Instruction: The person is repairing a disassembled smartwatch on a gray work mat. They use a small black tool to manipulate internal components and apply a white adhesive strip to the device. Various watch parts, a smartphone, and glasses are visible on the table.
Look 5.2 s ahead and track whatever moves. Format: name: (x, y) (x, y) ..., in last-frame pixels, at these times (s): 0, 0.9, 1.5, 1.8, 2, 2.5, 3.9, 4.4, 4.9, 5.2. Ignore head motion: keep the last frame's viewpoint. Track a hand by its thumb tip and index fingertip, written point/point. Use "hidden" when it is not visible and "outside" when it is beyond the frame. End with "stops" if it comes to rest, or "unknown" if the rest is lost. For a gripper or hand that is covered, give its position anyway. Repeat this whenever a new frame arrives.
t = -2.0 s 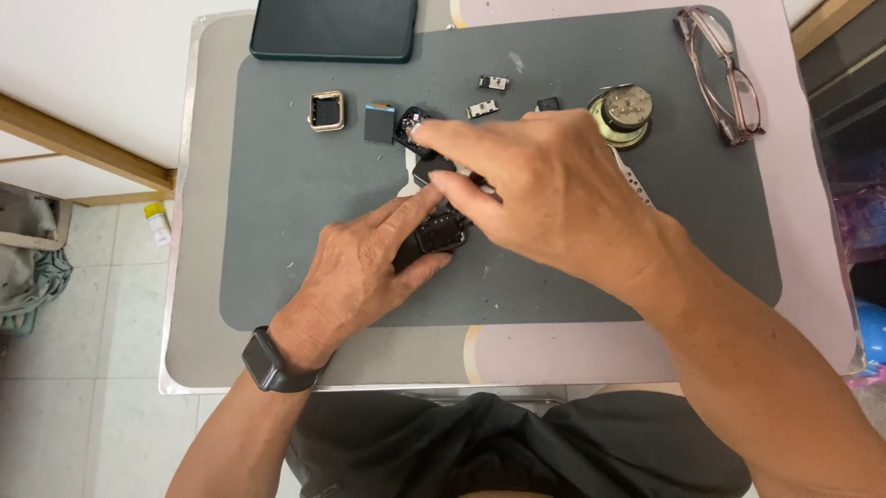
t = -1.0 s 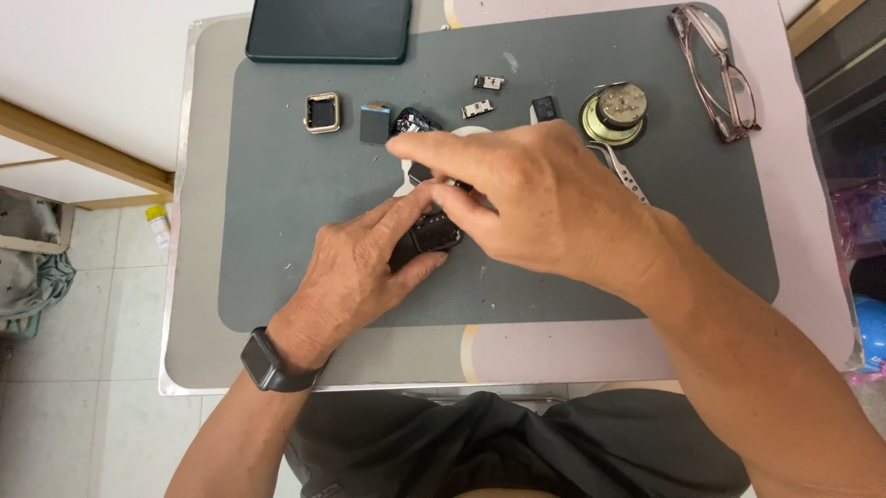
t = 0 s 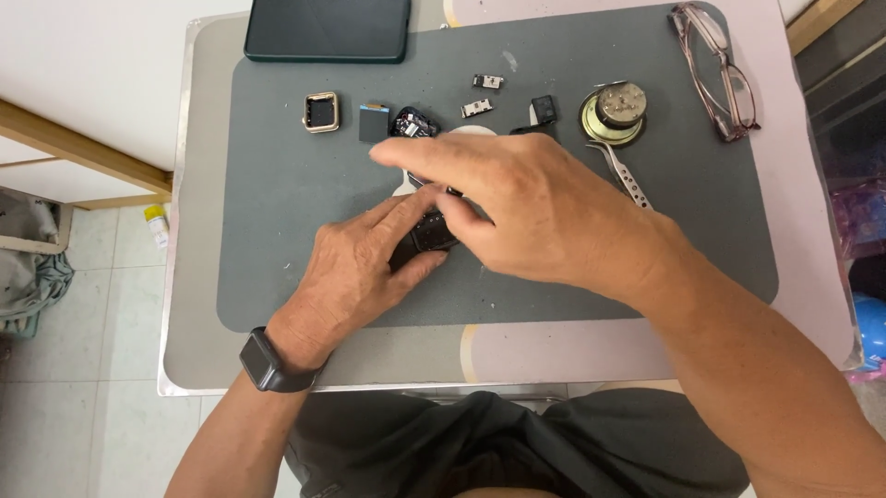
small black screwdriver: (471, 205) (471, 181) (475, 202) (479, 209) (478, 204) (477, 215) (477, 184) (472, 200) (462, 196) (471, 213)
right hand: (444, 187)/(385, 154) (452, 165)/(413, 146) (447, 181)/(406, 169) (455, 188)/(393, 164) (452, 186)/(395, 169) (445, 187)/(382, 163) (450, 171)/(406, 151) (455, 194)/(380, 162) (436, 169)/(414, 175) (442, 190)/(379, 164)

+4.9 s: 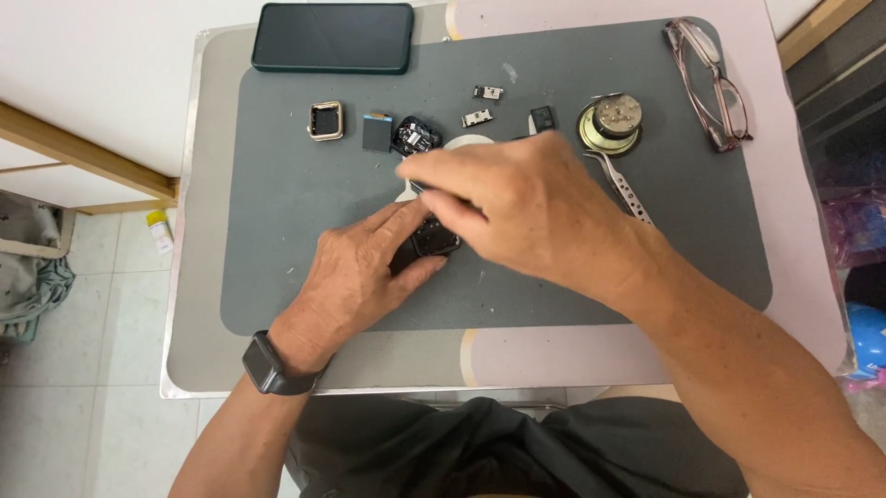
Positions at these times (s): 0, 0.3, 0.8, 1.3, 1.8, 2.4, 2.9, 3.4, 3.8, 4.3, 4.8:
small black screwdriver: (464, 202) (473, 218) (467, 197) (469, 184) (477, 203) (473, 208) (484, 223) (472, 193) (467, 197) (457, 187) (460, 184)
right hand: (439, 176)/(418, 182) (444, 197)/(384, 171) (436, 180)/(419, 171) (452, 178)/(403, 150) (458, 186)/(406, 173) (461, 188)/(401, 171) (458, 193)/(402, 180) (446, 173)/(420, 165) (434, 172)/(411, 160) (449, 174)/(408, 134) (460, 180)/(404, 127)

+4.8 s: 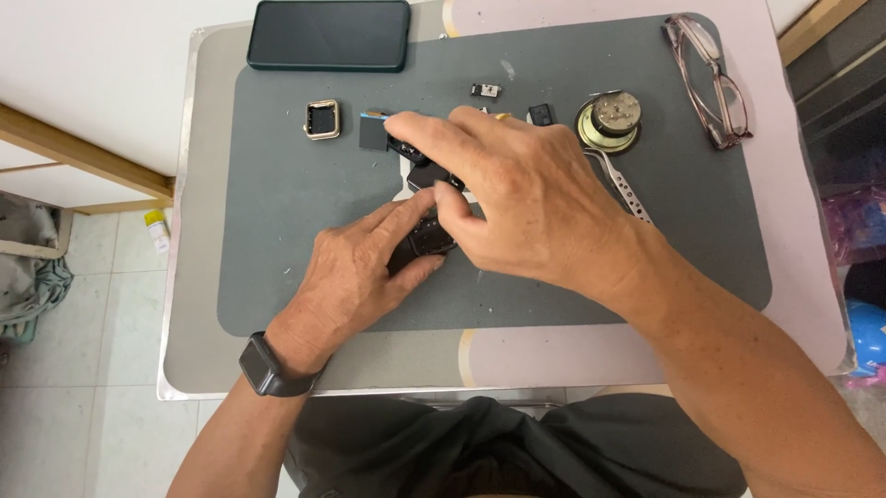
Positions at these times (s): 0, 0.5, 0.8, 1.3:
small black screwdriver: (455, 183) (451, 191) (458, 182) (472, 221)
right hand: (456, 179)/(398, 126) (449, 179)/(389, 141) (448, 178)/(393, 135) (444, 194)/(391, 174)

